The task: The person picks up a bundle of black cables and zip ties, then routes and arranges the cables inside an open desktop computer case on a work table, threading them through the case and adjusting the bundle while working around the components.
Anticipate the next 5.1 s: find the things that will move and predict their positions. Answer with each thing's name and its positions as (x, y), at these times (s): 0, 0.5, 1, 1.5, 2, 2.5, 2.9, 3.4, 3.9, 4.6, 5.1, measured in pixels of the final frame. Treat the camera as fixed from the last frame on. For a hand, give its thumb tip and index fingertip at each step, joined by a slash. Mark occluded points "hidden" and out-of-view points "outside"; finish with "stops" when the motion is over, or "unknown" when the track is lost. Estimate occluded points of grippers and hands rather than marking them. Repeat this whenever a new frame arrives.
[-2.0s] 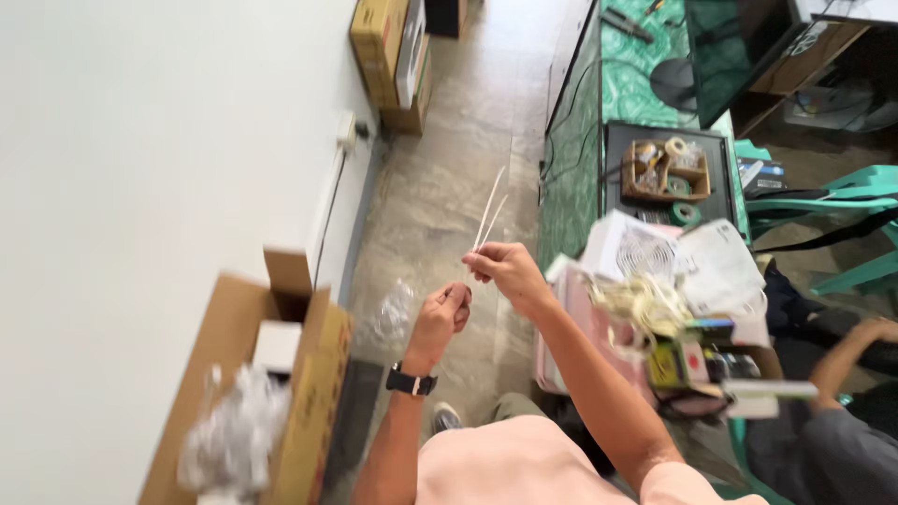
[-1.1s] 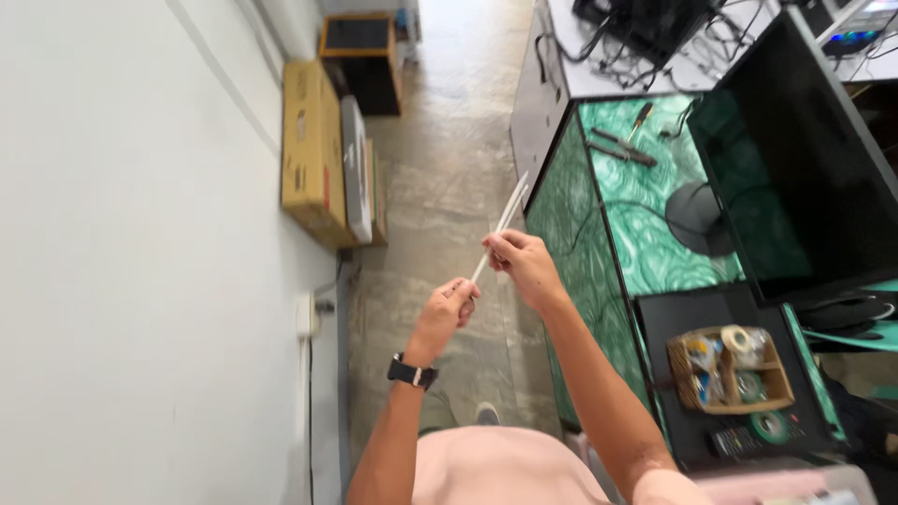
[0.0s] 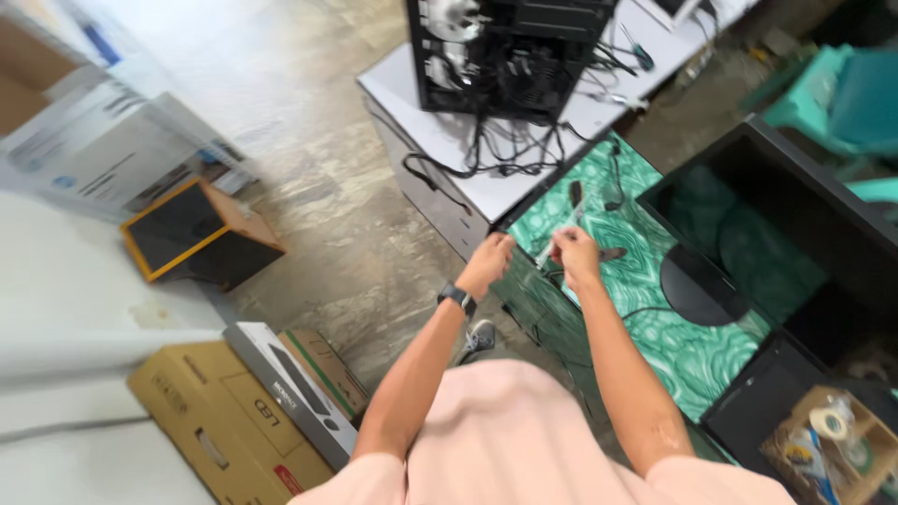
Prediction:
bunch of white zip ties: (561, 236) (577, 241) (584, 236) (574, 219) stops
bundle of black cables: (498, 144) (498, 144) (498, 144) (498, 144) (480, 112) (478, 118) (472, 117) (473, 115) (474, 114) (474, 140) (466, 131)
left hand: (512, 238)/(516, 245) (551, 211)/(547, 236) (552, 249)/(560, 242) (469, 162)/(476, 164) (481, 84)/(480, 72) (476, 102)/(467, 87) (464, 111)/(461, 102) (453, 105)/(457, 93) (467, 112)/(466, 118) (464, 160)/(475, 142) (473, 132)/(470, 141)
right hand: (551, 225)/(552, 226) (553, 240)/(552, 238) (575, 240)/(587, 239) (555, 149)/(560, 151) (495, 121)/(500, 121) (499, 109)/(502, 107) (512, 85)/(503, 94) (506, 134)/(502, 134) (510, 133)/(509, 146) (515, 175)/(508, 180) (524, 139)/(521, 141)

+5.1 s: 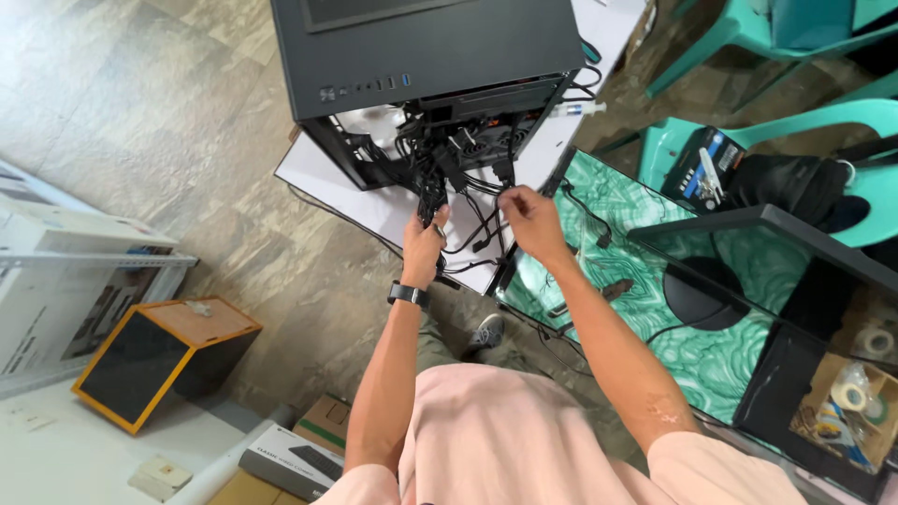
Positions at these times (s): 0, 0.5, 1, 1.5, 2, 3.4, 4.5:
bundle of black cables: (438, 208) (435, 217) (460, 211) (441, 205) (451, 202) (457, 190) (438, 210)
left hand: (446, 207)/(444, 213) (414, 203)/(434, 215) (449, 227)/(454, 210) (425, 162)/(435, 169) (438, 166)/(409, 149) (436, 156)/(434, 140) (429, 185)/(431, 184)
right hand: (505, 202)/(501, 202) (452, 209)/(449, 204) (438, 186)/(441, 193) (435, 189)/(421, 198) (466, 172)/(470, 156) (497, 111)/(500, 68) (491, 195)/(485, 190)

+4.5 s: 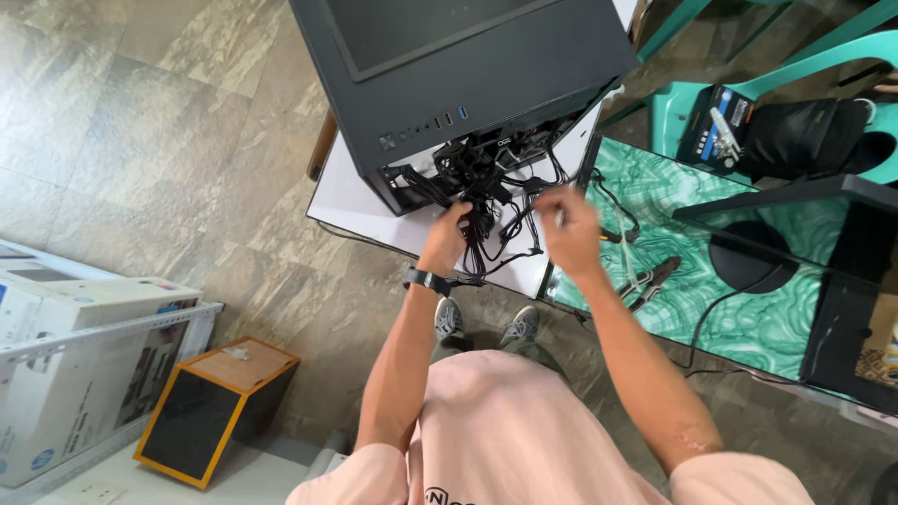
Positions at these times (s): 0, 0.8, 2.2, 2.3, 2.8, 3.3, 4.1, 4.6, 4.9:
bundle of black cables: (478, 224) (467, 228) (476, 243) (477, 241) (484, 237) (490, 233) (483, 224) (472, 238) (460, 237)
left hand: (469, 202)/(469, 201) (468, 218)/(469, 224) (477, 196)/(471, 202) (478, 194)/(473, 198) (468, 200)/(474, 201) (477, 203)/(477, 204) (477, 196)/(479, 199) (472, 209)/(478, 213) (467, 206)/(469, 216)
right hand: (545, 207)/(539, 203) (458, 222)/(447, 217) (472, 283)/(497, 296) (477, 277)/(503, 280) (525, 240)/(527, 231) (553, 241)/(566, 228) (500, 205)/(500, 186) (510, 225)/(496, 211) (498, 227)/(495, 215)

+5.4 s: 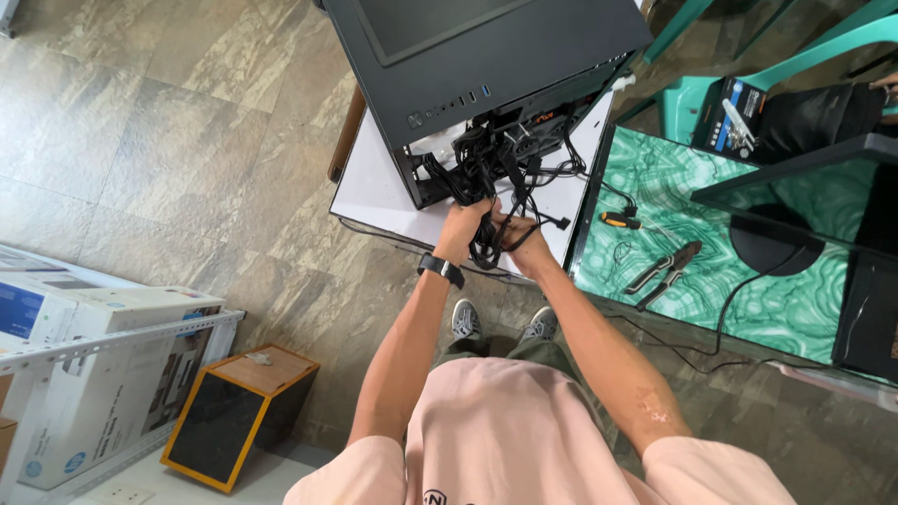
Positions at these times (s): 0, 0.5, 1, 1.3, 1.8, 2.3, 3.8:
bundle of black cables: (485, 233) (492, 228) (504, 218) (494, 220) (491, 218) (490, 207) (511, 211)
left hand: (491, 197)/(497, 202) (511, 198)/(502, 206) (506, 182)/(514, 182) (503, 200)/(507, 205) (499, 199)/(506, 197) (504, 195)/(507, 205) (493, 163)/(509, 184)
right hand: (482, 218)/(472, 207) (516, 231)/(510, 244) (489, 250)/(514, 205) (481, 195)/(492, 190) (505, 163)/(508, 168) (531, 177)/(516, 156) (489, 191)/(495, 194)

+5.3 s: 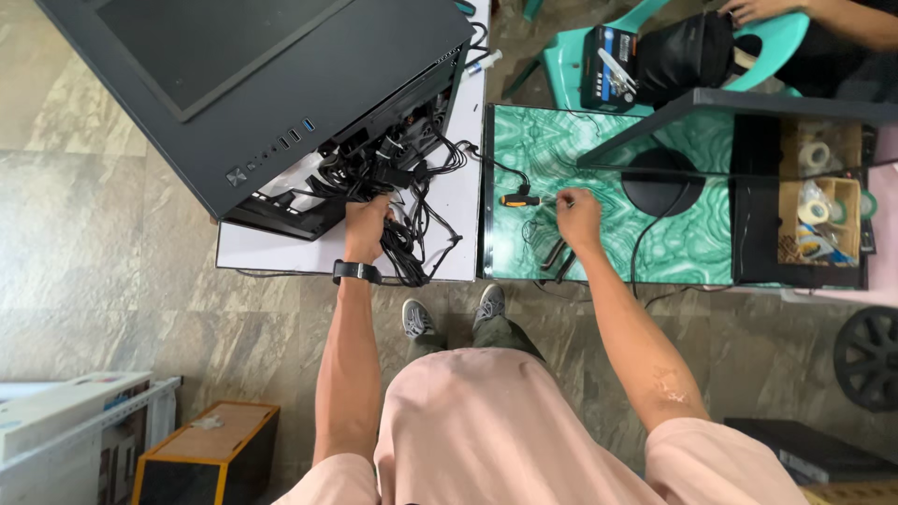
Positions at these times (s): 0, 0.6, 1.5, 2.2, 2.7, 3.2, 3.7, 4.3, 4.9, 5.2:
bundle of black cables: (396, 231) (396, 231) (399, 223) (402, 219) (409, 225) (410, 222) (415, 227) (412, 229) (413, 232) (418, 233)
single white zip tie: hidden (515, 174) (494, 149) (396, 194) (408, 191) (408, 195) (408, 206) (413, 208) (463, 222) (445, 216)
left hand: (388, 194)/(391, 197) (372, 184)/(378, 199) (373, 177)/(353, 176) (394, 200)/(372, 188) (389, 197)/(364, 201) (371, 200)/(363, 191) (377, 203)/(389, 196) (380, 197)/(405, 201) (390, 197)/(403, 197) (393, 196)/(404, 197)
right hand: (557, 190)/(556, 186) (506, 182)/(505, 177) (487, 155)/(489, 151) (398, 194)/(389, 192) (418, 192)/(412, 193) (416, 198)/(406, 194) (413, 208)/(405, 198) (424, 210)/(413, 205) (456, 211)/(451, 213) (449, 216)/(449, 222)

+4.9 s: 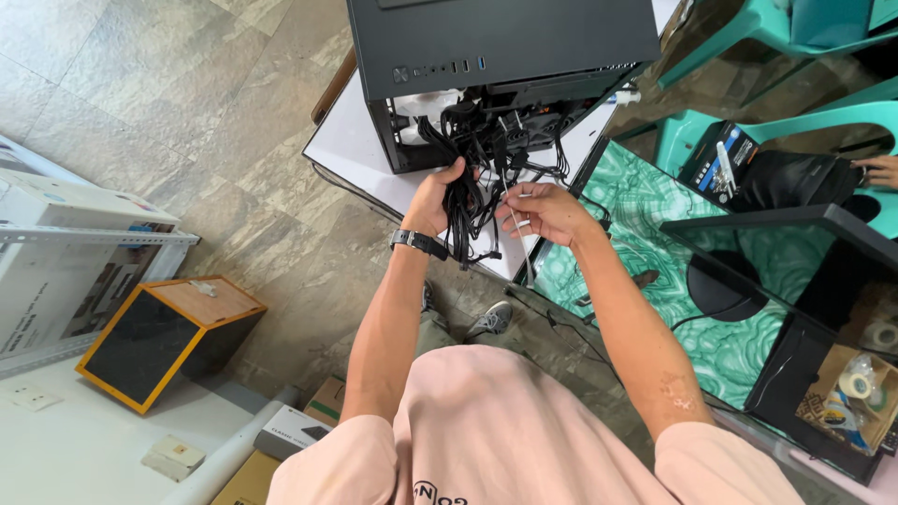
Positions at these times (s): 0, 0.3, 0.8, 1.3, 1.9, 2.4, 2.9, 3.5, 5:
bundle of black cables: (463, 201) (467, 203) (468, 202) (473, 203) (485, 202) (492, 194) (492, 195) stops
single white zip tie: (512, 213) (499, 199) (502, 188) (489, 177) (491, 176) (498, 172) (494, 167) (471, 157) (473, 158)
left hand: (460, 158)/(470, 165) (463, 159)/(471, 165) (467, 159)/(473, 163) (470, 161)/(474, 162) (472, 164)/(470, 169) (475, 164)/(456, 159) (480, 166)/(457, 150) (482, 172)/(462, 152) (484, 174)/(466, 155)
right hand: (511, 199)/(506, 200) (503, 201)/(499, 207) (513, 185)/(511, 192) (493, 172)/(493, 183) (498, 176)/(498, 181) (524, 180)/(523, 180) (509, 166)/(501, 156) (479, 161)/(477, 155) (481, 162)/(479, 154)

